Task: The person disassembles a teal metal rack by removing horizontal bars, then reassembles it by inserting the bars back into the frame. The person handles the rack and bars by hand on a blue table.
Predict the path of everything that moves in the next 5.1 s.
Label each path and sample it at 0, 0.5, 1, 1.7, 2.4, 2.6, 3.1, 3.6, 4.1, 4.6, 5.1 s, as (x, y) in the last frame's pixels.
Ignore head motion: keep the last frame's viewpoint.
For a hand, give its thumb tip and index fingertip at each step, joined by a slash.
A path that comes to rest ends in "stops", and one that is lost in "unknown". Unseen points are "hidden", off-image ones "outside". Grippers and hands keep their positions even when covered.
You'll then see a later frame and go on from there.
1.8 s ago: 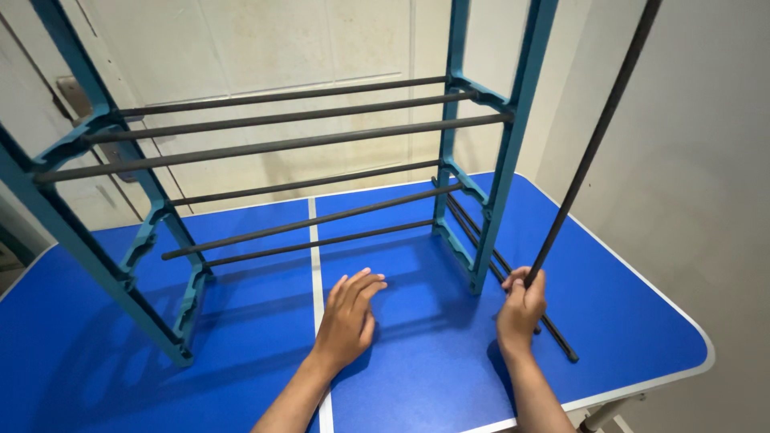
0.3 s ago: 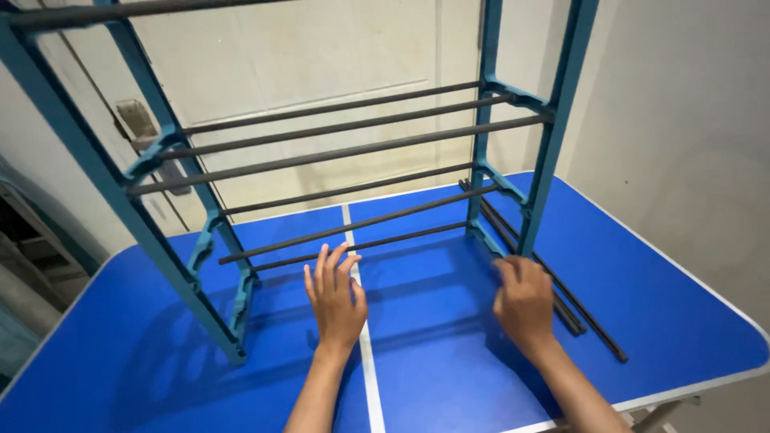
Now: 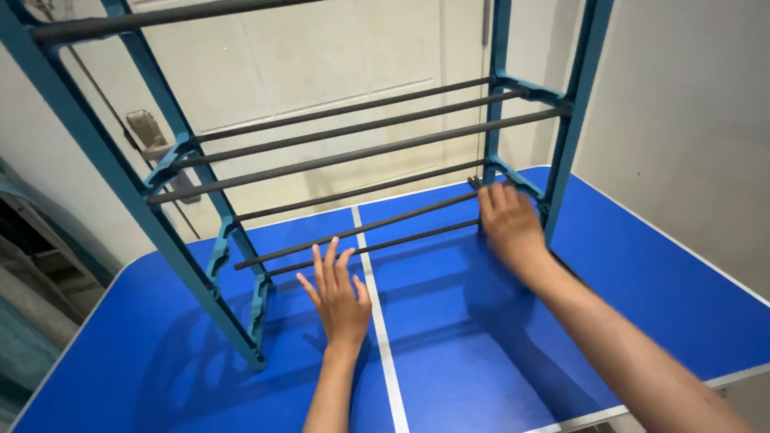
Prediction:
black metal rod: (379, 225) (383, 230) (381, 234) (382, 241) (376, 267) (388, 280) (446, 279) (740, 125) (589, 224) (554, 249) (551, 253)
left hand: (354, 281)/(351, 249) (340, 275)/(332, 247) (338, 275)/(328, 248) (336, 272)/(331, 256) (336, 282)/(334, 271) (344, 285)/(344, 273) (380, 284)/(376, 263) (395, 292)/(385, 254) (399, 305)/(387, 268) (399, 307)/(389, 271) (402, 308)/(397, 278)
right hand: (496, 221)/(489, 195) (500, 192)/(505, 184) (501, 191)/(505, 181) (498, 192)/(504, 185) (477, 256)/(473, 245) (460, 294)/(454, 281) (508, 281)/(516, 279) (639, 241)/(637, 252) (597, 273)/(599, 259) (593, 285)/(585, 271) (583, 280)/(579, 274)

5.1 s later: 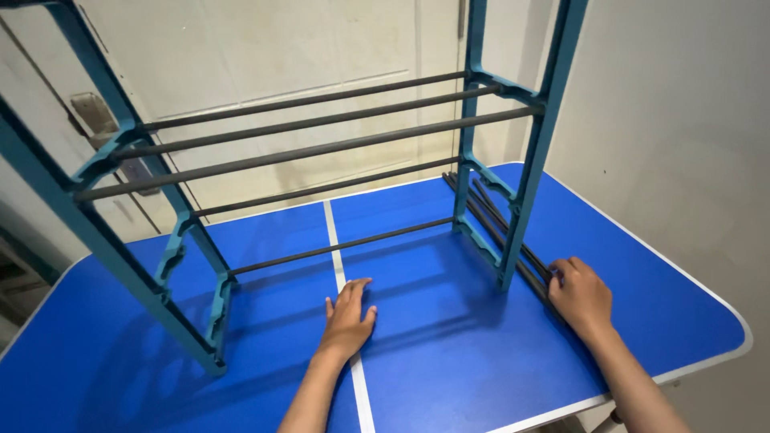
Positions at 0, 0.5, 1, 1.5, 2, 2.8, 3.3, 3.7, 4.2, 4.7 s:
left hand: (374, 309)/(368, 278) (373, 299)/(377, 276) (379, 283)/(396, 270) (502, 152)/(509, 113) (538, 116)/(521, 102) (541, 117)/(511, 112) (541, 122)/(496, 124) (540, 124)/(497, 125) (510, 134)/(502, 119) (316, 167)/(333, 144)
right hand: (556, 276)/(551, 269) (550, 264)/(541, 257) (559, 154)/(544, 122) (541, 146)/(551, 130) (538, 150)/(547, 141) (541, 152)/(550, 142) (540, 152)/(548, 142) (537, 152)/(546, 140) (538, 153)/(542, 138) (536, 154)/(554, 118)

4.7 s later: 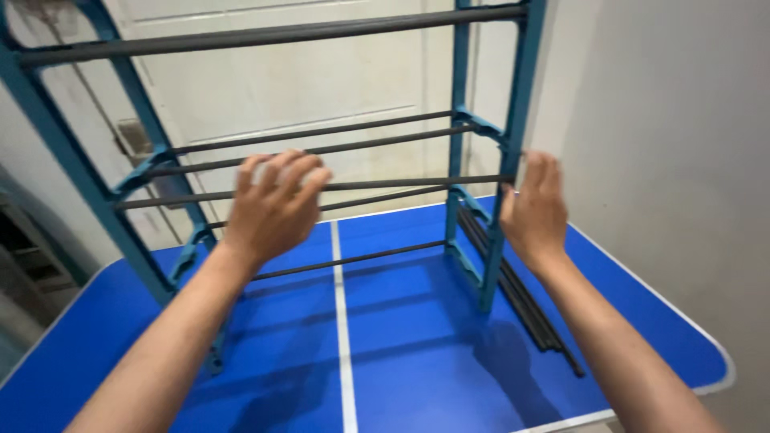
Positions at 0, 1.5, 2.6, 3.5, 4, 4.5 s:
black metal rod: (315, 188) (362, 178) (339, 205) (437, 207) (619, 168) (471, 243)
left hand: (310, 190)/(324, 171) (59, 202)/(74, 182) (305, 288)/(309, 268) (342, 315)/(353, 305) (343, 317)/(354, 310) (343, 317)/(353, 314)
right hand: (508, 187)/(522, 157) (111, 218)/(137, 203) (278, 163)/(293, 169) (460, 285)/(460, 300) (523, 290)/(520, 290) (512, 313)/(512, 287)

